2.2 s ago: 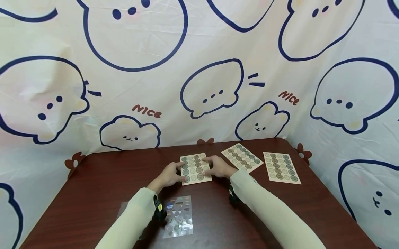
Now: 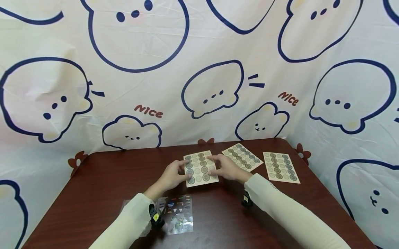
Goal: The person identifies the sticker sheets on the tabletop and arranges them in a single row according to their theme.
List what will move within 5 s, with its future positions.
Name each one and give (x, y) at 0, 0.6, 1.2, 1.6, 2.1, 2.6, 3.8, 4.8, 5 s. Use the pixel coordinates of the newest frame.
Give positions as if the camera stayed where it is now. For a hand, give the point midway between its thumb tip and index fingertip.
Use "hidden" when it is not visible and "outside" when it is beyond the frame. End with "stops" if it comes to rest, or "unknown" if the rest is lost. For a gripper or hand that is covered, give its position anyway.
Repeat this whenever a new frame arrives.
beige round-sticker sheet: (201, 169) (203, 172) (206, 177) (208, 183) (211, 192) (212, 197) (213, 207) stops
left hand: (186, 169) (188, 172) (191, 177) (192, 183) (195, 190) (196, 194) (196, 204) stops
right hand: (203, 165) (206, 168) (210, 174) (212, 180) (216, 189) (217, 194) (217, 204) stops

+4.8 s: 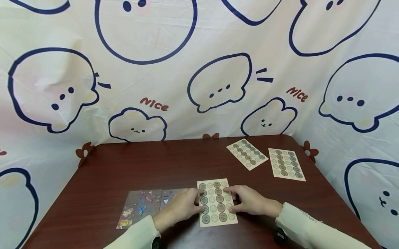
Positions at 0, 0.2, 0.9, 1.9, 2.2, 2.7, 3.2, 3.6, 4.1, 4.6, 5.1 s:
left hand: (201, 201) (201, 201) (201, 201) (201, 179) (201, 171) (202, 166) (202, 164) (201, 163) (199, 161) stops
right hand: (221, 200) (221, 200) (221, 200) (230, 174) (236, 166) (242, 159) (246, 156) (247, 155) (249, 156) stops

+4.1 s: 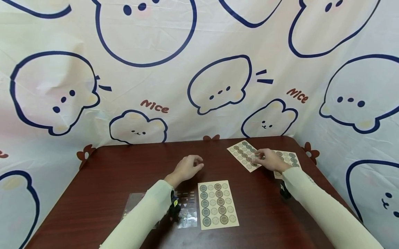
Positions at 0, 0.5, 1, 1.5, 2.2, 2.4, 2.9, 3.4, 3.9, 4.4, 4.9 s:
beige round-sticker sheet: (247, 156) (247, 155) (245, 156) (235, 159) (225, 160) (222, 162) (219, 162) (210, 163) stops
right hand: (250, 157) (252, 157) (251, 156) (241, 160) (230, 163) (227, 164) (222, 163) (213, 165) stops

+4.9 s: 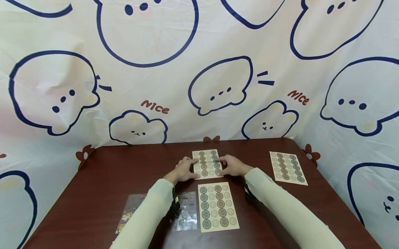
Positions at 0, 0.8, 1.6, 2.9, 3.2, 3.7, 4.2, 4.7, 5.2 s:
beige round-sticker sheet: (208, 164) (208, 164) (207, 164) (210, 162) (212, 162) (215, 165) (218, 167) (223, 171) (226, 173)
left hand: (196, 167) (196, 166) (196, 167) (198, 163) (200, 162) (202, 163) (204, 165) (209, 170) (212, 172)
right hand: (212, 166) (212, 165) (212, 165) (215, 161) (217, 161) (220, 163) (223, 164) (228, 168) (232, 172)

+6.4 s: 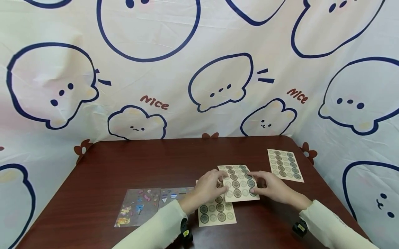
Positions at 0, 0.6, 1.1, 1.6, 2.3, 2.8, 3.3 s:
beige round-sticker sheet: (238, 183) (245, 188) (250, 195) (251, 198) stops
left hand: (224, 182) (230, 189) (234, 194) (234, 202) stops
right hand: (244, 181) (251, 186) (255, 193) (255, 197) stops

